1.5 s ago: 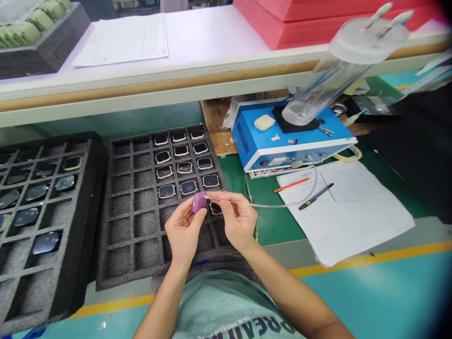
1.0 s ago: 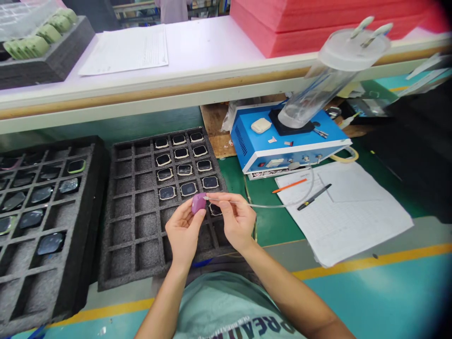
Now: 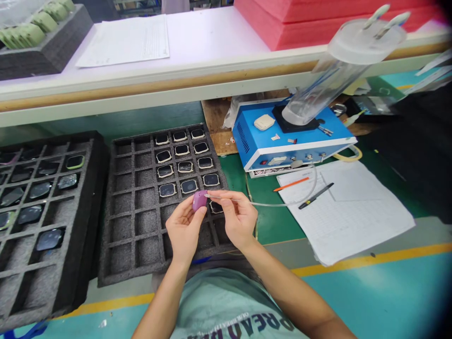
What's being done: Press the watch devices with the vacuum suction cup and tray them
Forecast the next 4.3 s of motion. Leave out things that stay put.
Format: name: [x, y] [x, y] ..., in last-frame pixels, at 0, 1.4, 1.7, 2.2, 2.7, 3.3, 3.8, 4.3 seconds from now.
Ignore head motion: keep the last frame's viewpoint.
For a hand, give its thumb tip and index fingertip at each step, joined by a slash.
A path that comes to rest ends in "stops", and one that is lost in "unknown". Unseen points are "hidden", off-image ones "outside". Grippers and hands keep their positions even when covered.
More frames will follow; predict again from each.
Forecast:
clear suction tube with nozzle: [275, 205] [282, 200] stops

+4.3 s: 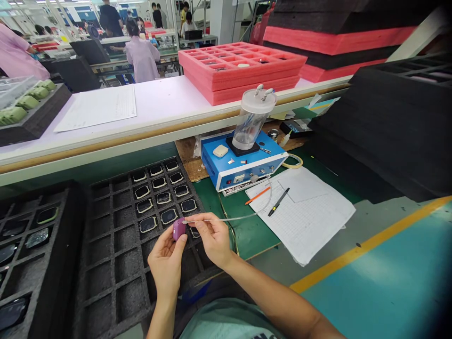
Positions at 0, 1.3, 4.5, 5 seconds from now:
left hand: [186, 234]/[176, 224] [186, 236]/[177, 225] outside [129, 247]/[125, 234]

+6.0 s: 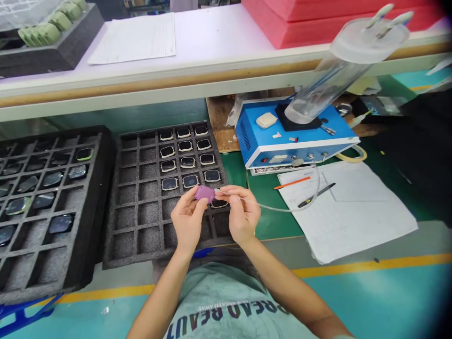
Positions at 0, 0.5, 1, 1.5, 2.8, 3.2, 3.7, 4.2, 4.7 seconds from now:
clear suction tube with nozzle: [281, 210] [278, 205] [276, 205] [276, 205] [276, 204] [276, 203] [278, 200] stops
right hand: [233, 197]/[227, 196] [225, 199]/[220, 199] [225, 199]/[219, 198] [225, 199]/[219, 198] [226, 198]/[219, 198] [226, 199]/[220, 199] [225, 194]/[218, 194] stops

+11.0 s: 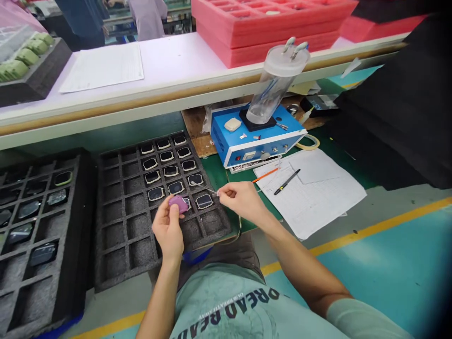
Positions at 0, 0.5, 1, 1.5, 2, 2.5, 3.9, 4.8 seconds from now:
clear suction tube with nozzle: [251, 195] [241, 196] [241, 196] [241, 196] [241, 196] [241, 196] [248, 187] [244, 192]
small white tape piece: [243, 137] [243, 137] [239, 137] [237, 137] [225, 156] [187, 198] hidden hidden
small white tape piece: [215, 195] [210, 215] [210, 215] [210, 215] [210, 215] [210, 215] [210, 215] hidden
left hand: [179, 204]/[175, 196] [177, 203]/[174, 195] [179, 207]/[177, 199] [175, 205]/[171, 197] [180, 208]/[173, 199] [186, 210]/[181, 202] [184, 207]/[175, 199] [188, 206]/[178, 195]
right hand: [219, 199]/[215, 201] [245, 146]/[240, 150] [245, 138]/[245, 142] [237, 139]/[240, 140] [222, 153]/[221, 155] [192, 196]/[187, 198] [236, 188]/[232, 192] [202, 195]/[199, 197]

